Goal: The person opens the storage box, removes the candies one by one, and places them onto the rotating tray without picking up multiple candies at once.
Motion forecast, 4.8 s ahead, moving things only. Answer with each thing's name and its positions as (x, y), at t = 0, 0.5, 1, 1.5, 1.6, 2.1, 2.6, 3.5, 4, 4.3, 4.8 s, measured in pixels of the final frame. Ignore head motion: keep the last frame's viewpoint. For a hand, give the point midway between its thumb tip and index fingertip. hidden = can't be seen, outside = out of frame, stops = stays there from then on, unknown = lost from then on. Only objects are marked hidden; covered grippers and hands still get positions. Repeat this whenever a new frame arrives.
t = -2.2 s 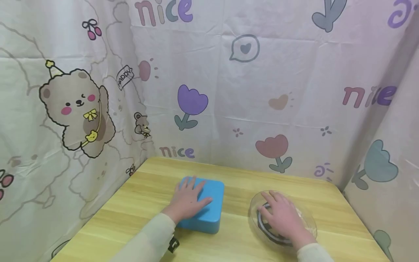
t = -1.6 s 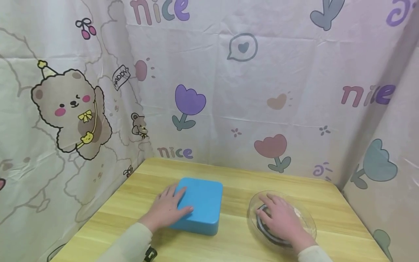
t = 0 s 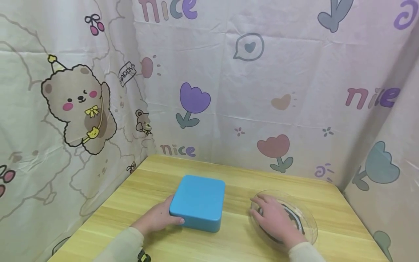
right hand: (246, 206) (227, 201) (206, 194) (192, 187) (192, 186) (189, 182) (189, 181) (191, 181) stops

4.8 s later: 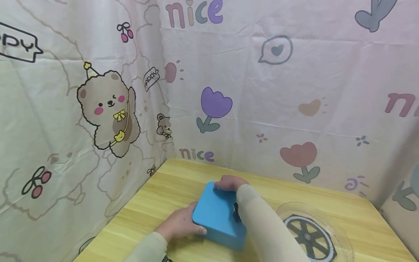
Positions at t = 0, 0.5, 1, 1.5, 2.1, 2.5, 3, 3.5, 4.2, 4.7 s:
blue square box lid: (221, 208) (222, 210) (222, 209) (222, 209) (224, 207) (225, 207) (226, 207) (226, 206) (224, 200) (204, 195)
blue square storage box: (221, 223) (222, 223) (223, 224) (223, 223) (225, 221) (227, 217) stops
left hand: (198, 217) (198, 218) (200, 219) (200, 219) (202, 210) (204, 204) (205, 203) (205, 202) (201, 198) (183, 191)
right hand: (213, 187) (229, 191) (239, 194) (238, 192) (244, 195) (244, 205) (245, 213) (244, 212) (243, 205) (219, 204)

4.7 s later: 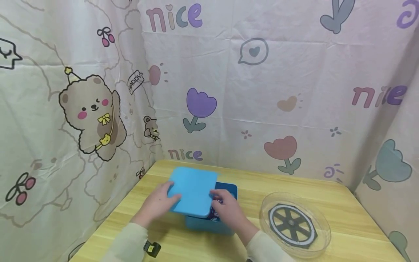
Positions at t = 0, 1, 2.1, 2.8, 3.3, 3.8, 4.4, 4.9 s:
blue square box lid: (192, 191) (164, 196) (162, 209) (158, 211) (154, 209) stops
left hand: (171, 189) (148, 192) (148, 206) (160, 200) (186, 195) (191, 196) (187, 196) (187, 196)
right hand: (207, 199) (165, 209) (155, 222) (174, 204) (200, 193) (217, 191) (213, 201) (213, 204)

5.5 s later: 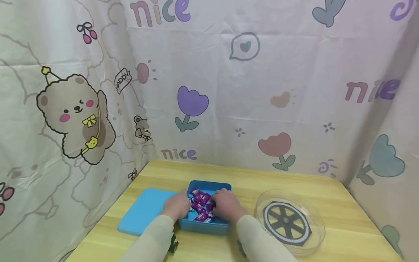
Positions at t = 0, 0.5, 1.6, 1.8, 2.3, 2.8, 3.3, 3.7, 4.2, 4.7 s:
purple wrapped candy: hidden (213, 204) (230, 187) (247, 186) (269, 191) (276, 204) (277, 206) (280, 207) stops
right hand: (208, 209) (208, 212) (227, 192) (244, 191) (269, 197) (279, 208) (278, 208) (258, 202) (226, 204) (201, 213)

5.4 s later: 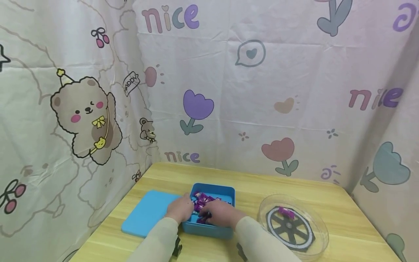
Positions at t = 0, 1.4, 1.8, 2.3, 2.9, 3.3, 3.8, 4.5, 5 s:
purple wrapped candy: (204, 218) (218, 200) (241, 194) (263, 204) (267, 210) (270, 213) stops
right hand: (197, 223) (214, 204) (237, 199) (262, 208) (266, 214) (263, 210) (241, 206) (216, 211) (214, 215)

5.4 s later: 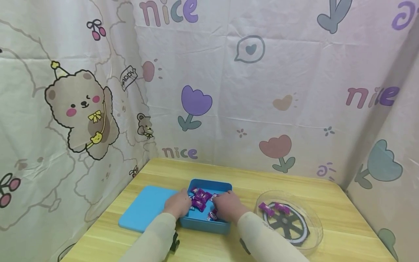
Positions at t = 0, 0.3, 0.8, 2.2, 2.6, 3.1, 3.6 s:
purple wrapped candy: (217, 211) (217, 210) (216, 204) (265, 215) (266, 221) (269, 222) hidden
right hand: (212, 213) (212, 213) (210, 209) (264, 217) (263, 218) (248, 206) (222, 206)

